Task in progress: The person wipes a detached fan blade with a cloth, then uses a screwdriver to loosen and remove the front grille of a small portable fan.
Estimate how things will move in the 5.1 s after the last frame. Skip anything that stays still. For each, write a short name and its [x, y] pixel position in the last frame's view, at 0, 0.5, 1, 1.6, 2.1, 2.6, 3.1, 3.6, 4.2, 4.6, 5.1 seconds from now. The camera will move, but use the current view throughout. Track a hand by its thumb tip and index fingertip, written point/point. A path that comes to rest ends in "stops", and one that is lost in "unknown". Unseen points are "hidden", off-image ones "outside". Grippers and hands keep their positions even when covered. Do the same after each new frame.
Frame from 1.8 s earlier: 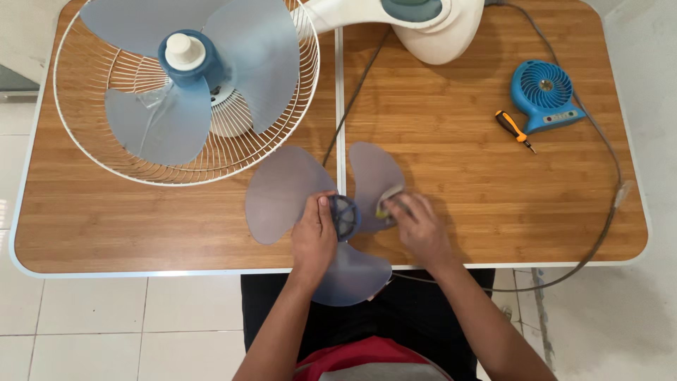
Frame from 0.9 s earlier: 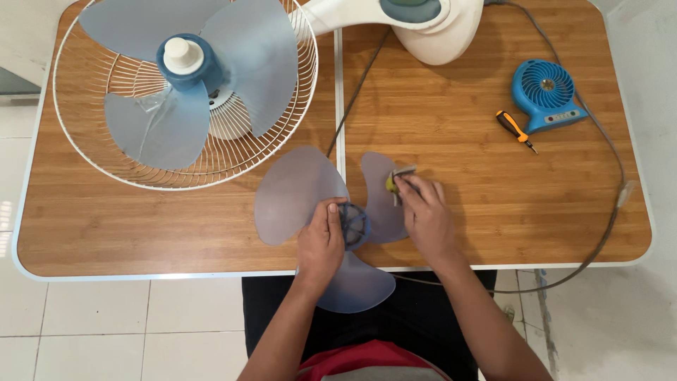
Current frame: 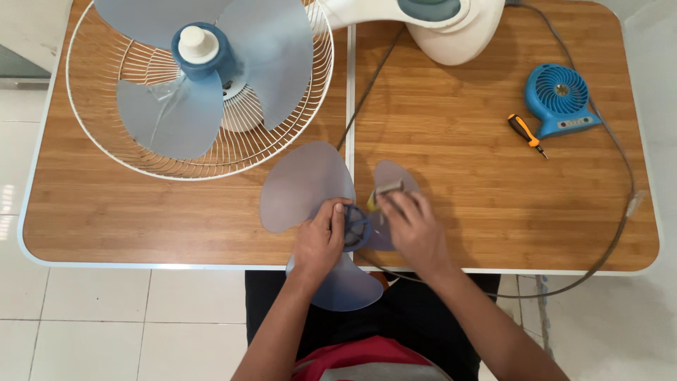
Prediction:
translucent purple-blue three-blade fan propeller: [350, 226] [355, 230] [352, 228] [342, 225] [345, 227] [342, 219] [346, 211] [345, 215] [350, 217] [348, 211] [345, 210]
small grey and yellow cloth: [385, 197] [398, 166] [378, 200] [379, 214] [393, 167] [391, 222] [397, 176] [402, 195] [399, 198] [388, 205] [386, 196]
left hand: [340, 204]/[349, 200] [348, 207]/[356, 206] [346, 210]/[350, 206] [337, 204]/[340, 200] [342, 207]/[343, 203] [337, 198]/[341, 196] [339, 190]/[342, 189] [337, 193]/[341, 193] [344, 193]/[349, 193] [341, 189]/[345, 188] [336, 188]/[340, 187]
right hand: [386, 212]/[378, 196] [403, 180]/[397, 163] [379, 214]/[374, 198] [385, 232]/[375, 217] [406, 185]/[390, 167] [403, 238]/[388, 224] [416, 192]/[397, 177] [415, 210]/[401, 192] [411, 213]/[397, 196] [391, 217]/[387, 201] [384, 212]/[381, 192]

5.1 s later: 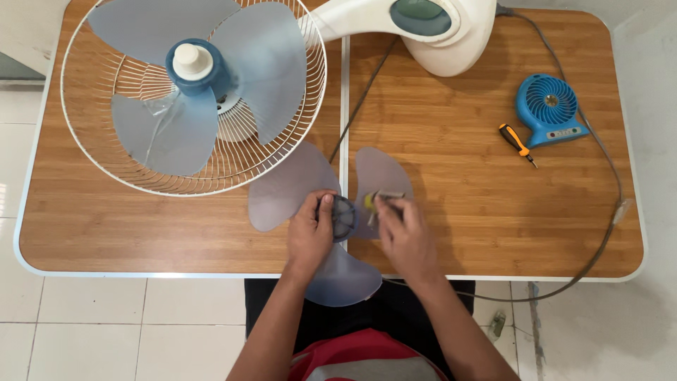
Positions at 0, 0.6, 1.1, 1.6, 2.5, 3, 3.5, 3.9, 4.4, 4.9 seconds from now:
translucent purple-blue three-blade fan propeller: [338, 217] [340, 220] [343, 220] [343, 223] [350, 229] [341, 222] [335, 217] [335, 217] [332, 214] [333, 212]
small grey and yellow cloth: [380, 203] [387, 188] [382, 180] [365, 202] [388, 167] [377, 203] [371, 216] [409, 192] [372, 218] [372, 220]
left hand: [330, 195]/[334, 194] [332, 198]/[334, 196] [338, 200]/[340, 197] [337, 202]/[339, 199] [346, 209]/[349, 206] [335, 202]/[338, 200] [326, 197]/[332, 195] [325, 195]/[331, 194] [320, 193]/[328, 191] [319, 192]/[327, 191]
right hand: [378, 219]/[375, 199] [387, 204]/[390, 189] [381, 191]/[382, 176] [364, 216]/[362, 197] [384, 171]/[385, 155] [372, 214]/[372, 198] [366, 233]/[368, 213] [406, 202]/[412, 184] [375, 232]/[370, 216] [369, 232]/[366, 216]

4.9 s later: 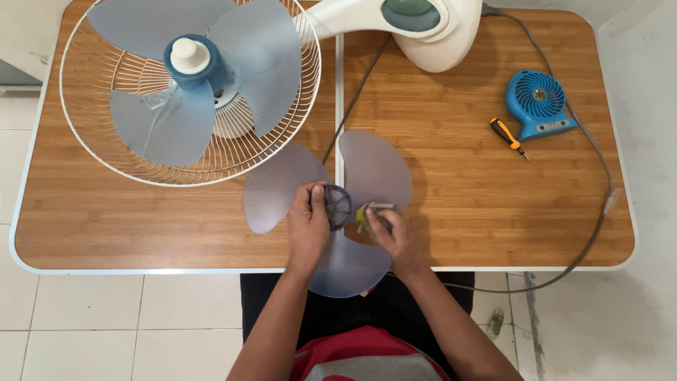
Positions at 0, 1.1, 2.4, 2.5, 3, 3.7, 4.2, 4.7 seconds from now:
translucent purple-blue three-blade fan propeller: [333, 206] [353, 224] [354, 197] [346, 201] [336, 197] [340, 199] [344, 204] [339, 199]
small grey and yellow cloth: [371, 215] [397, 191] [388, 219] [382, 225] [407, 190] [376, 188] [374, 188] [374, 204]
left hand: [320, 187]/[327, 186] [361, 205]/[361, 202] [362, 220]/[336, 193] [364, 218]/[333, 191] [351, 217]/[322, 177] [361, 216]/[331, 177] [361, 223]/[339, 182] [358, 202]/[332, 177]
right hand: [368, 228]/[365, 211] [394, 208]/[393, 186] [386, 220]/[393, 210] [380, 226]/[384, 215] [405, 193]/[412, 176] [374, 205]/[373, 188] [373, 204]/[367, 190] [372, 226]/[363, 208]

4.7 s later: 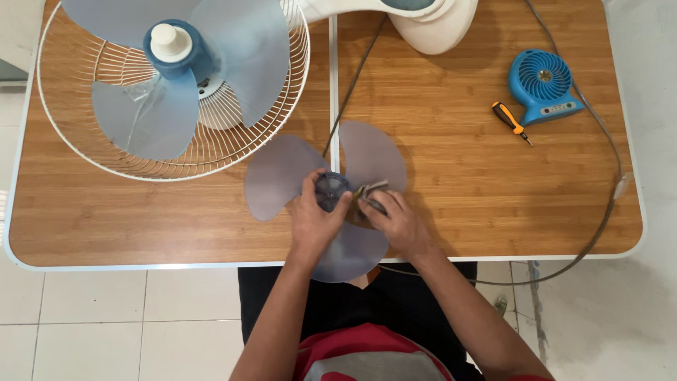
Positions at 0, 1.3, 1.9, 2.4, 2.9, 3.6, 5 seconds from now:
translucent purple-blue three-blade fan propeller: [332, 192] [336, 185] [333, 186] [336, 189] [340, 196] [343, 199] [343, 202]
small grey and yellow cloth: [369, 196] [383, 190] [377, 189] [393, 170] [404, 163] [393, 163] [374, 182]
left hand: [351, 194]/[325, 169] [362, 188]/[325, 166] [359, 188]/[323, 167] [362, 194]/[325, 170] [365, 201]/[330, 175] [368, 208]/[334, 177] [367, 214]/[336, 180]
right hand: [367, 218]/[358, 200] [378, 207]/[370, 197] [369, 204]/[365, 193] [390, 178]/[391, 164] [401, 170]/[403, 157] [393, 171]/[394, 160] [372, 195]/[367, 181]

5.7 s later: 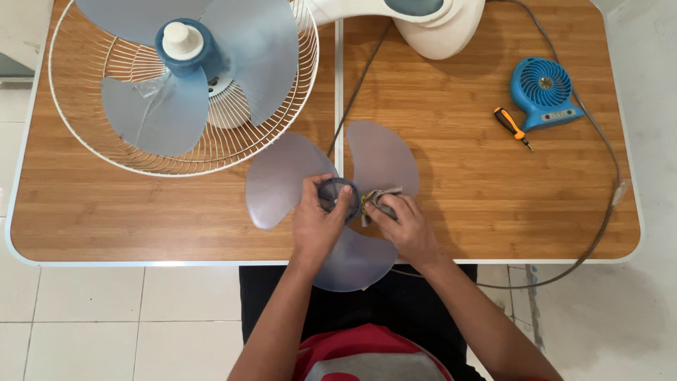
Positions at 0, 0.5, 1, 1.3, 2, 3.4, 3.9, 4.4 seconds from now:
translucent purple-blue three-blade fan propeller: [337, 199] [341, 200] [341, 199] [342, 199] [336, 199] [339, 215] stops
small grey and yellow cloth: [377, 203] [374, 184] [377, 205] [391, 193] [408, 176] [385, 165] [380, 165] [367, 198]
left hand: [349, 189]/[329, 178] [356, 190]/[336, 180] [352, 186]/[332, 178] [353, 188]/[332, 178] [346, 189]/[326, 179] [352, 210]/[334, 194] stops
right hand: [378, 216]/[366, 203] [372, 197]/[368, 186] [372, 220]/[371, 213] [385, 200]/[386, 192] [404, 183]/[408, 174] [385, 172]/[390, 161] [385, 177]/[383, 163] [368, 207]/[366, 195]

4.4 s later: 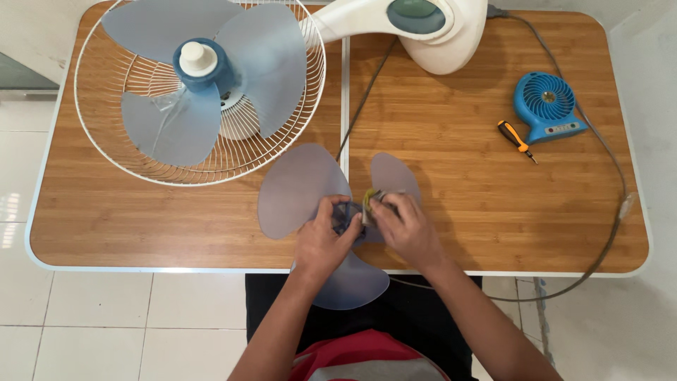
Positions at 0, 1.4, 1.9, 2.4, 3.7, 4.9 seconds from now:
translucent purple-blue three-blade fan propeller: [347, 221] [355, 223] [362, 232] [361, 228] [339, 232] [336, 243]
small grey and yellow cloth: [373, 204] [386, 200] [404, 215] [386, 230] [391, 204] [378, 180]
left hand: [361, 216]/[344, 197] [368, 228]/[356, 204] [374, 239]/[367, 216] [375, 237]/[368, 208] [356, 239]/[347, 212] [372, 176]/[360, 175]
right hand: [374, 214]/[372, 201] [391, 225]/[377, 213] [409, 219]/[406, 210] [390, 240]/[398, 229] [394, 214]/[394, 204] [372, 188]/[375, 177]

